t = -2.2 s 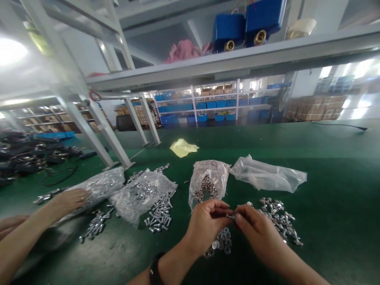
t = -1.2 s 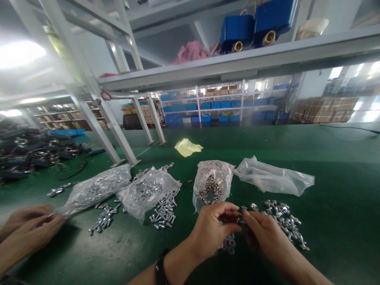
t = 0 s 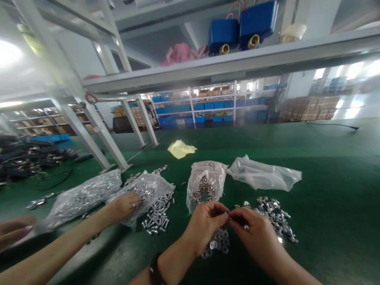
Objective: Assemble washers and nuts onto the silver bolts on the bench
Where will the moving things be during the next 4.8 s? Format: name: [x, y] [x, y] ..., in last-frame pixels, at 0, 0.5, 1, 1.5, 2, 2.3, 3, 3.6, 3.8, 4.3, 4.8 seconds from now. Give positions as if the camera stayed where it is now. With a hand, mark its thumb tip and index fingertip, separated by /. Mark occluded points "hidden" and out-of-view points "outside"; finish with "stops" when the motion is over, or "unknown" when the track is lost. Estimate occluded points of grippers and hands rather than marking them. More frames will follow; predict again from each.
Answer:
left hand: [231, 218]/[230, 215] [210, 219]/[213, 218] [207, 216]/[208, 219] [223, 215]/[223, 216] [204, 194]/[205, 191] [202, 203]/[205, 205] [226, 218]/[226, 208] [227, 215]/[228, 210] [229, 218]/[230, 214] [229, 221]/[231, 217] [229, 221]/[229, 218]
right hand: [232, 222]/[230, 221] [235, 216]/[232, 214] [235, 218]/[231, 217] [235, 221]/[230, 219] [233, 215]/[227, 216] [233, 215]/[228, 216] [232, 218]/[228, 216] [234, 218]/[231, 215] [234, 214]/[234, 225] [233, 215]/[235, 229] [232, 216]/[236, 230]

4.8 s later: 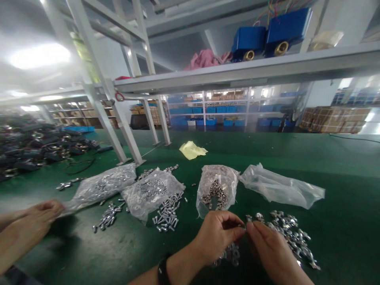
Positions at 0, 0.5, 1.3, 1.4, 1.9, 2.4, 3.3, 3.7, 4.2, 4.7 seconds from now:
silver bolt with washer and nut: hidden hidden hidden hidden hidden [242, 227] [241, 226] [242, 227] [241, 229] [251, 219]
left hand: [246, 231]/[245, 228] [247, 234]/[246, 229] [233, 221]/[232, 204] [206, 197]/[208, 191] [192, 196]/[191, 197] [238, 229]/[236, 226] [238, 222]/[237, 228] [240, 227]/[238, 228] [235, 220]/[235, 216] [214, 207]/[216, 206]
right hand: [248, 226]/[251, 242] [248, 226]/[251, 241] [258, 216]/[263, 238] [267, 211]/[272, 232] [261, 216]/[263, 235] [249, 231]/[243, 226] [248, 231]/[248, 230] [249, 232]/[249, 234] [248, 229]/[247, 233] [258, 219]/[253, 224]

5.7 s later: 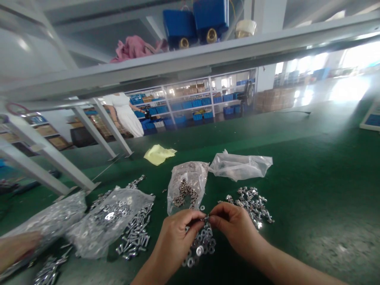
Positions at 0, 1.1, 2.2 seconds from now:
left hand: [203, 223]/[207, 218] [207, 223]/[207, 215] [211, 221]/[209, 213]
right hand: [211, 220]/[210, 219] [216, 211]/[219, 229] [216, 212]/[222, 227]

